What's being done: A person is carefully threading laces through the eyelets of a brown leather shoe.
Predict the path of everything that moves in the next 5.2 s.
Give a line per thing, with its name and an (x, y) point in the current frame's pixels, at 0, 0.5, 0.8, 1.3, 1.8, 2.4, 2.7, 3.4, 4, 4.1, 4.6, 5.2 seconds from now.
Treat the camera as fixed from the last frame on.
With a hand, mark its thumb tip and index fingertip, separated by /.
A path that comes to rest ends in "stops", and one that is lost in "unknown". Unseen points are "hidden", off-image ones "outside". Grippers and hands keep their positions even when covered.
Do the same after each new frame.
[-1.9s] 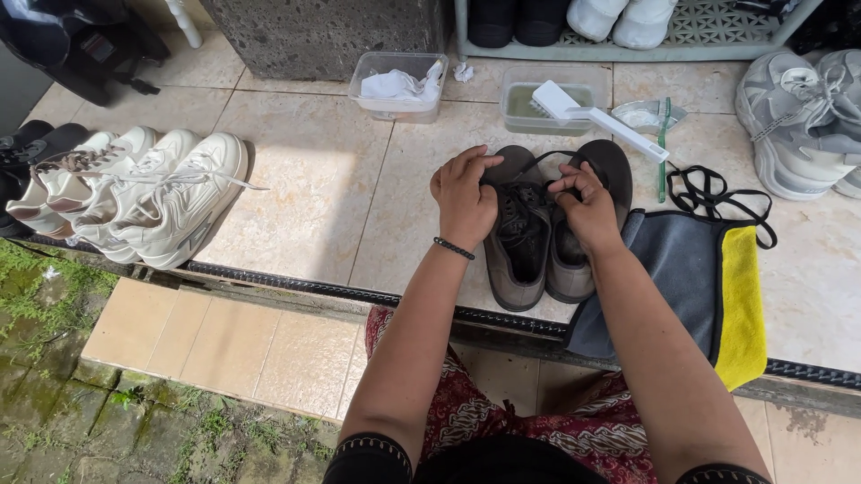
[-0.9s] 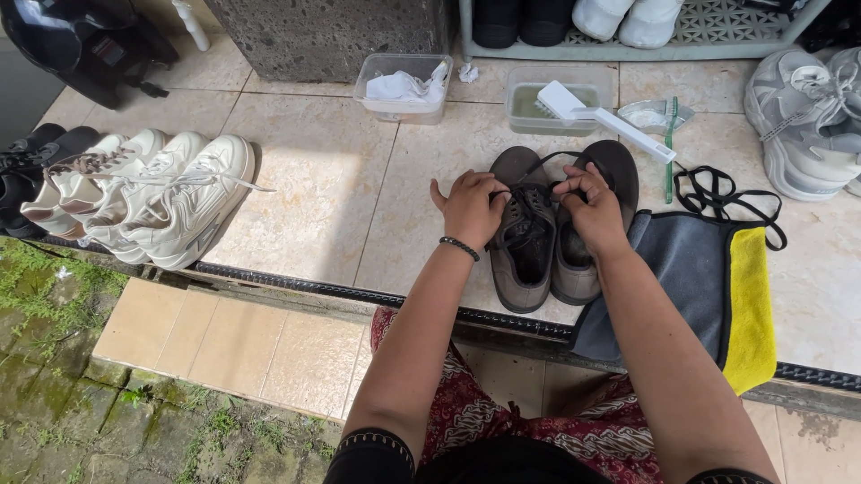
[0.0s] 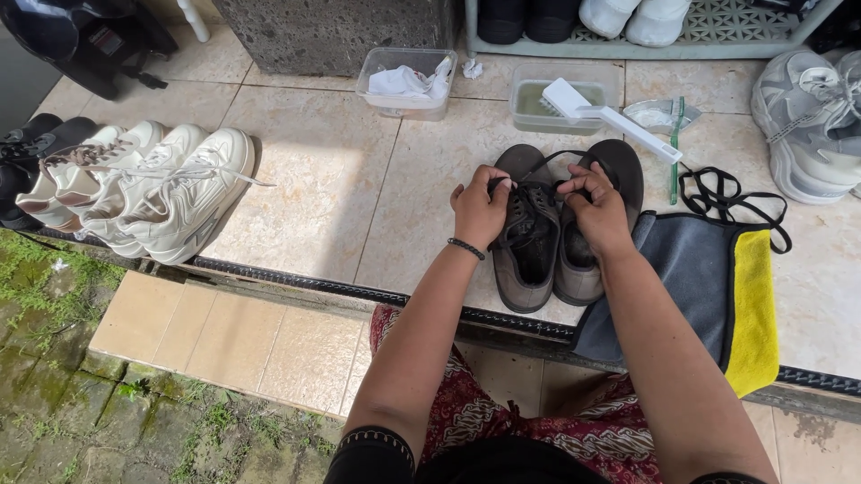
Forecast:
left hand: (505, 179)/(508, 180) (511, 186)/(511, 184) (499, 186)/(485, 172) (523, 216)/(523, 214) (531, 224)/(525, 216) (509, 203)/(512, 203) (516, 206)/(515, 209) (530, 223)/(519, 224) (528, 222)/(517, 223) (528, 222)/(517, 225) (528, 219)/(517, 223) (512, 207)/(509, 212)
right hand: (570, 195)/(560, 190) (571, 195)/(560, 190) (571, 188)/(560, 185) (557, 193)/(553, 194) (552, 194)/(550, 197) (523, 218)/(526, 229) (538, 186)/(539, 177) (523, 193)/(524, 187) (517, 191)/(519, 177) (522, 189)/(521, 178) (548, 150)/(556, 146) (544, 196)/(542, 204)

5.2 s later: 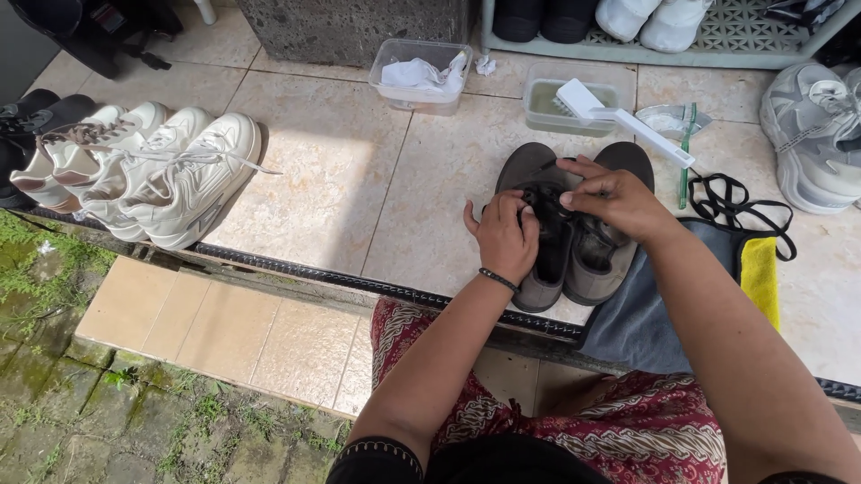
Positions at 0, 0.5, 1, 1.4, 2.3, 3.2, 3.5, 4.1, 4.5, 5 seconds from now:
black shoelace: (546, 190) (541, 183) (553, 165) (555, 170) (564, 156) (562, 177) (552, 187) (547, 176) (542, 171) (537, 180)
right hand: (561, 196)/(557, 204) (526, 192)/(526, 171) (592, 131)/(580, 135) (573, 148)/(574, 135) (601, 120)/(600, 122) (600, 142)/(581, 166) (561, 171)/(557, 194) (551, 149)/(548, 154) (537, 171)/(530, 158) (540, 181)/(540, 179)

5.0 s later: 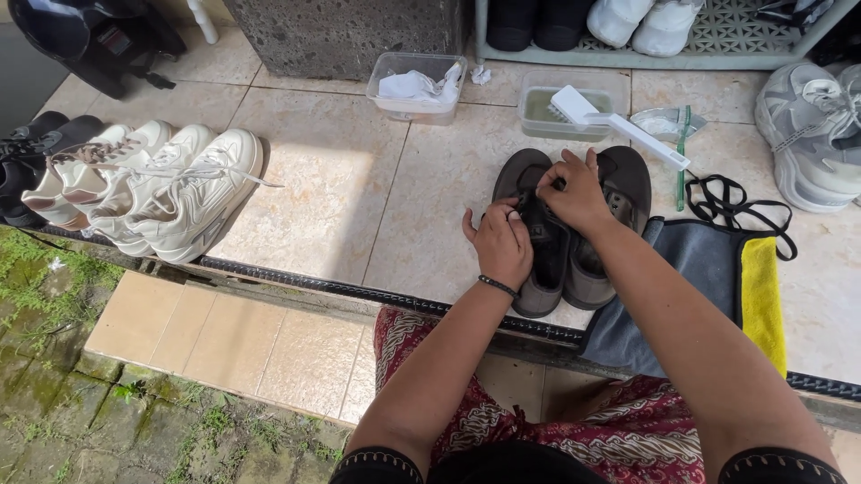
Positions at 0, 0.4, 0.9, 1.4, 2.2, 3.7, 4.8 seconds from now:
left hand: (510, 213)/(515, 218) (513, 211)/(515, 215) (521, 212)/(519, 217) (522, 214)/(520, 218) (532, 217)/(524, 220) (520, 214)/(519, 217) (518, 225)/(509, 228)
right hand: (537, 187)/(537, 185) (532, 175)/(530, 175) (535, 170)/(535, 170) (524, 178)/(527, 173) (531, 178)/(527, 175) (553, 191)/(553, 186) (555, 190)/(557, 191)

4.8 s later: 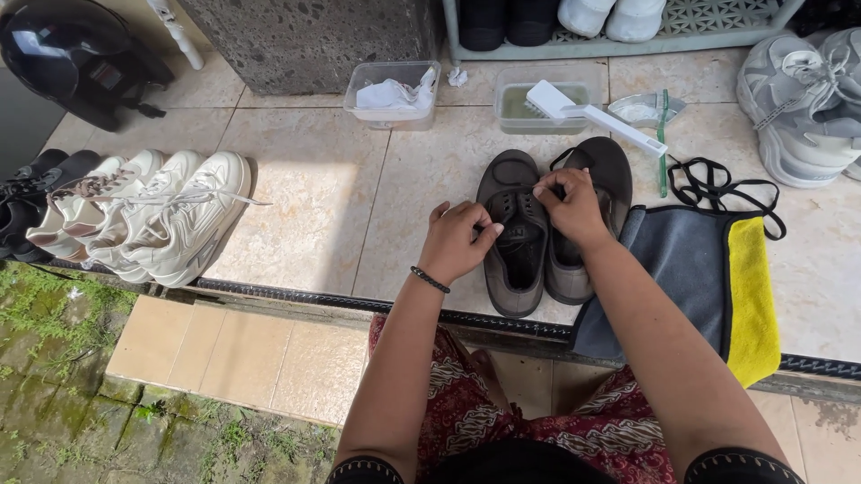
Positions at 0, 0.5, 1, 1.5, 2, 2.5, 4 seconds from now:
black shoelace: (517, 192) (517, 185) (520, 188) (519, 188) (519, 190) (548, 184) (542, 184)
left hand: (495, 225)/(487, 230) (483, 120)/(484, 138) (518, 226)/(489, 182) (513, 231)/(472, 179) (514, 230)/(481, 181) (515, 229)/(482, 183) (501, 225)/(486, 186)
right hand: (535, 187)/(537, 188) (566, 171)/(560, 175) (576, 167)/(566, 171) (575, 169)/(563, 171) (537, 190)/(536, 183) (608, 169)/(602, 168) (559, 174)/(558, 179)

